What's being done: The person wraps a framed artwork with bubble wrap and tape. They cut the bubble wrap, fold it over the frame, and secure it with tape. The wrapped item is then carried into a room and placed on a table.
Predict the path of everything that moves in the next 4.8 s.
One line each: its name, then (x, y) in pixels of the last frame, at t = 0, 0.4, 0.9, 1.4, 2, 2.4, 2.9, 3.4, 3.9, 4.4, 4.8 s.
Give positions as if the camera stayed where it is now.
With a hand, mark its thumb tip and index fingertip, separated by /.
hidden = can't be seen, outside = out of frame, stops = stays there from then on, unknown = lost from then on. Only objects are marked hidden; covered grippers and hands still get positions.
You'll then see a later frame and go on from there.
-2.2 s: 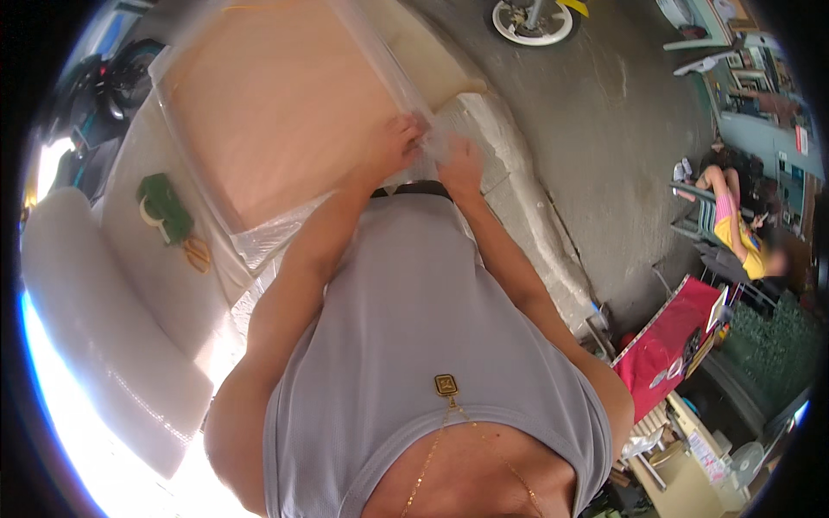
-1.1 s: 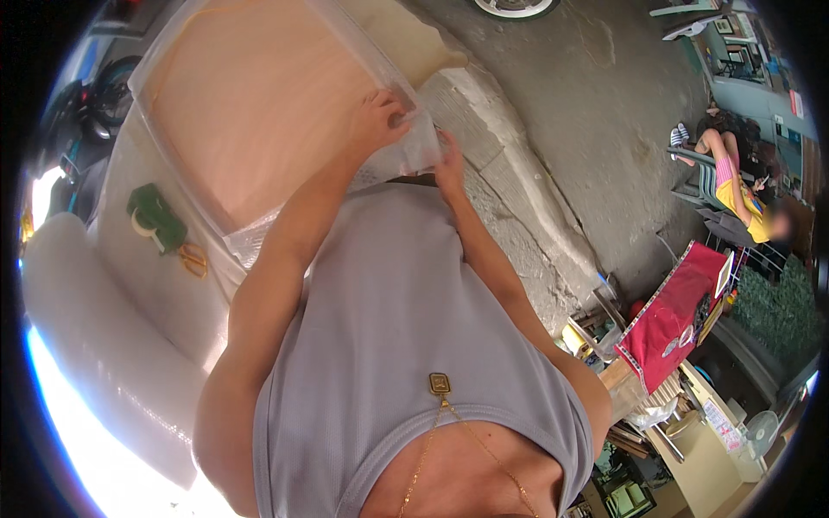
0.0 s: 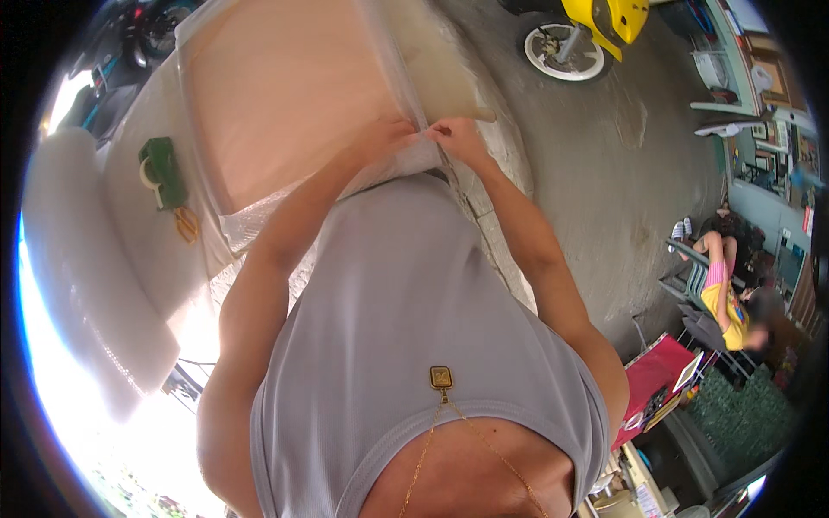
small piece of tape: hidden hidden hidden (171, 201) (256, 95) (442, 154) (434, 148) (434, 144) hidden hidden hidden
left hand: (413, 140)/(412, 133) (428, 136)/(418, 135) (437, 119)/(426, 92) (435, 133)/(423, 106) (432, 145)/(429, 133) (434, 139)/(426, 138) (427, 139)/(417, 137) (427, 141)/(415, 137) (429, 147)/(417, 145) (421, 143)/(410, 137) (240, 244)/(232, 256)
right hand: (430, 135)/(432, 132) (435, 131)/(437, 135) (198, 168)/(206, 165) (170, 202)/(174, 196) (258, 110)/(264, 103) (453, 146)/(449, 147) (436, 143)/(438, 145) (440, 137)/(438, 141) (438, 143)/(436, 151) (440, 159)/(430, 155) (486, 115)/(476, 119)

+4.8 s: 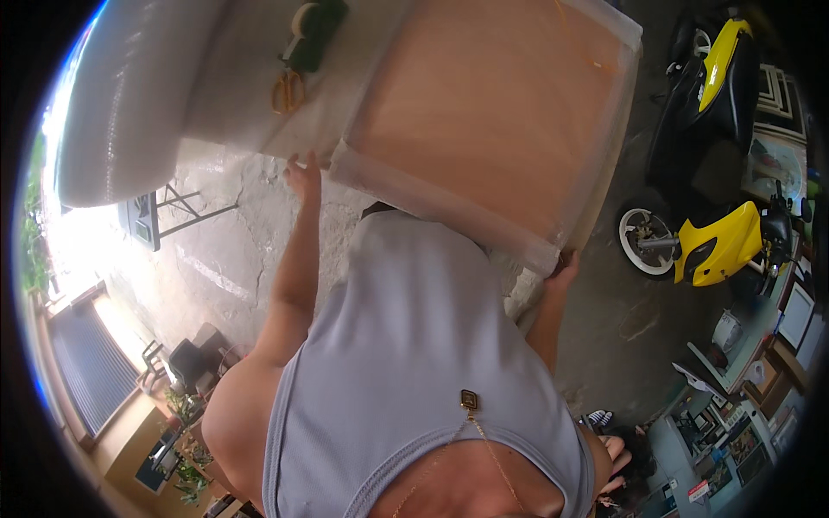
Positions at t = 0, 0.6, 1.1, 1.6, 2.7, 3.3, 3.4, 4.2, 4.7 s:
small piece of tape: hidden hidden (314, 46) (334, 66) (542, 261) (539, 251) hidden hidden hidden
left hand: (317, 153)/(299, 153) (305, 177)/(286, 172) (301, 269)/(296, 274) (281, 209)/(276, 206) (537, 251)/(551, 247) (538, 257)/(552, 249) (538, 257)/(552, 248) (545, 111)/(559, 83) (532, 59)/(528, 47)
right hand: (572, 254)/(562, 247) (380, 74)/(388, 72) (310, 47)/(318, 46) (332, 68)/(337, 67) (548, 266)/(547, 262) (542, 256)/(531, 257) (537, 253)/(530, 253) (545, 263)/(536, 254) (549, 261)/(539, 265)

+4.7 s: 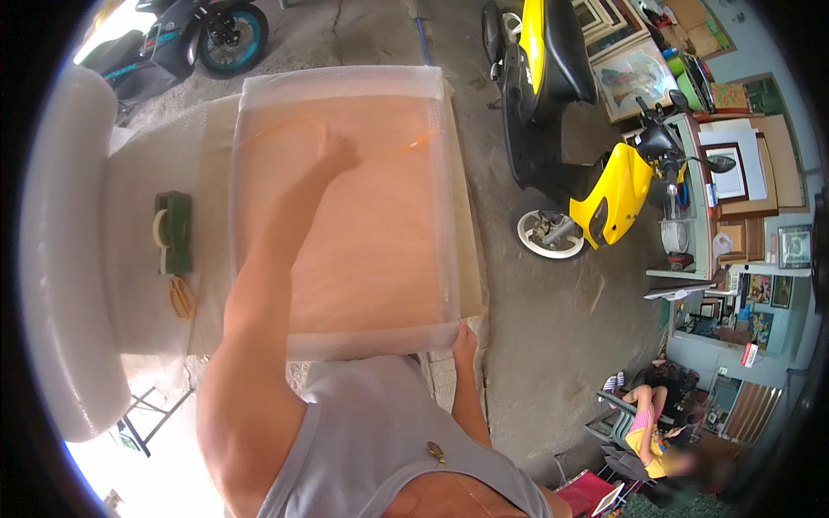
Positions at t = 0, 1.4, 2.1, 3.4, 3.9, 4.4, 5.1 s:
bubble-wrapped frame with brown backing and yellow cord: (345, 214) (339, 347) (376, 516) (499, 484) (528, 486) (558, 479) (634, 404)
left hand: (355, 163)/(348, 152) (333, 402)/(308, 406) outside (482, 502)/(483, 491) (527, 504)/(514, 498) (560, 498)/(548, 500) (638, 424)/(632, 425)
right hand: (462, 323)/(458, 329) (471, 346)/(458, 346) (405, 353)/(409, 350) (381, 503)/(377, 497) (497, 495)/(490, 493) (533, 491)/(529, 493) (592, 438)/(587, 437)

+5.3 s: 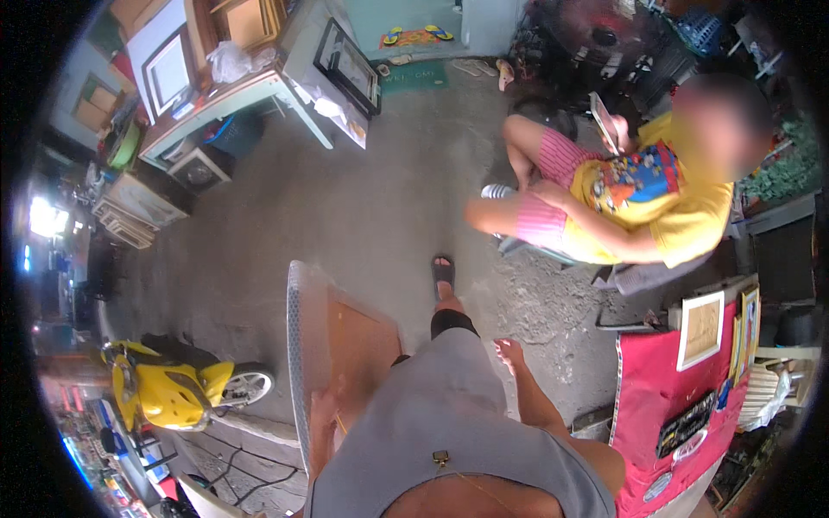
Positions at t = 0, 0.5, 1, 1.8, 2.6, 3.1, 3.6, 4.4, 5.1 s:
bubble-wrapped frame with brown backing and yellow cord: (337, 356) (343, 161) (378, 42) outside outside outside outside outside outside
left hand: (342, 380)/(345, 388) (339, 191)/(338, 208) (369, 52)/(366, 56) outside outside outside outside outside outside
right hand: (493, 340)/(493, 342) (442, 157)/(444, 163) (487, 105)/(487, 107) (454, 5)/(456, 9) outside outside outside outside outside

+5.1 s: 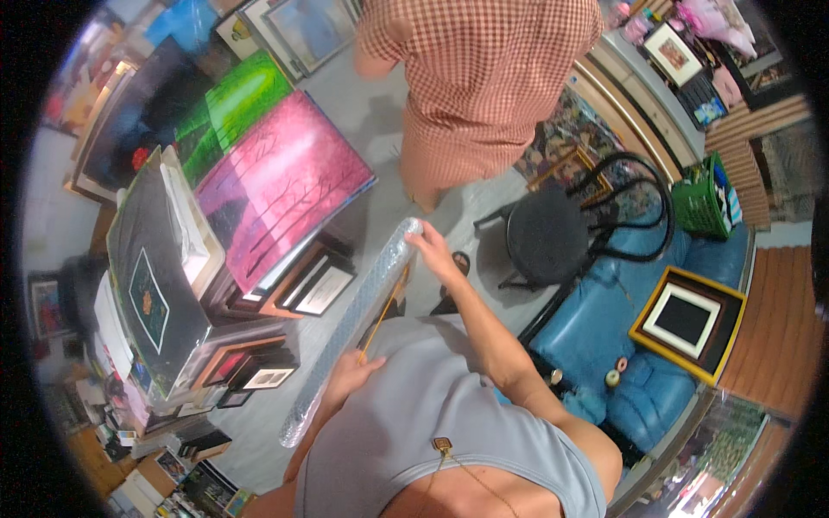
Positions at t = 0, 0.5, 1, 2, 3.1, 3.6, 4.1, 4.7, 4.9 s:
bubble-wrapped frame with brown backing and yellow cord: (359, 324) (417, 262) (426, 187) (424, 108) outside outside outside stops
left hand: (384, 361)/(364, 371) (455, 290)/(437, 318) (466, 220)/(457, 239) (458, 108)/(453, 131) outside/(405, 4) outside outside outside outside
right hand: (408, 236)/(411, 222) (449, 172)/(443, 160) (420, 100)/(417, 91) (401, 58)/(401, 57) outside outside outside outside outside

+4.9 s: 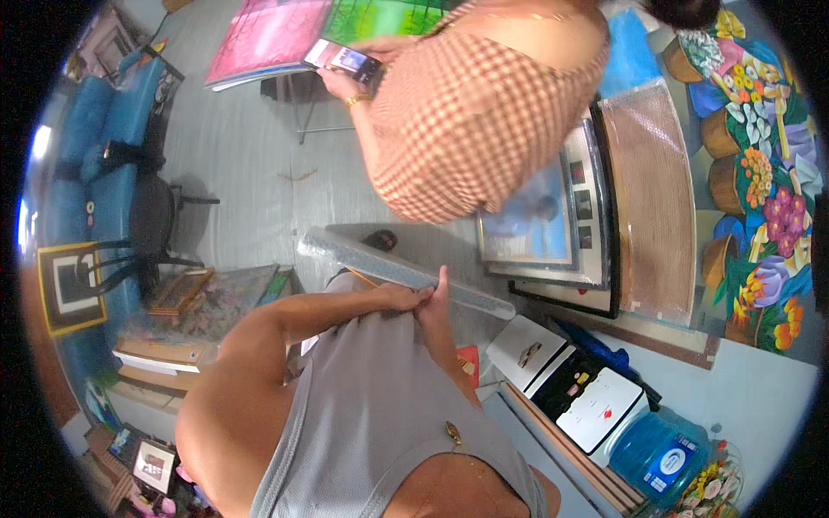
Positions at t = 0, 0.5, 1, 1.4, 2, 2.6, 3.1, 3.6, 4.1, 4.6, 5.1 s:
bubble-wrapped frame with brown backing and yellow cord: (402, 272) (418, 278) (464, 298) (488, 335) (486, 351) (486, 352) (507, 320) (517, 274) (526, 214) (534, 195) (546, 196)
bubble-wrapped blue portrait frame: (528, 218) (528, 218) (528, 218) (528, 218) (520, 219) (484, 210) (465, 186) (449, 182) (413, 197) (400, 211) (405, 210)
left hand: (433, 290)/(420, 290) (397, 330)/(399, 317) (434, 206)/(439, 194) (488, 215)/(484, 202) (551, 216)/(567, 209) (514, 204)/(515, 205) (499, 168)/(503, 170) (461, 168)/(459, 163) (420, 191)/(412, 188) (400, 210)/(394, 207) (402, 209)/(399, 203)
right hand: (447, 269)/(424, 272) (422, 289)/(434, 279) (486, 320)/(487, 322) (503, 349)/(503, 350) (460, 389)/(471, 388) (467, 390)/(473, 389) (492, 360)/(496, 355) (513, 316)/(517, 307) (537, 245)/(535, 241) (557, 213)/(560, 207) (580, 207)/(582, 200)

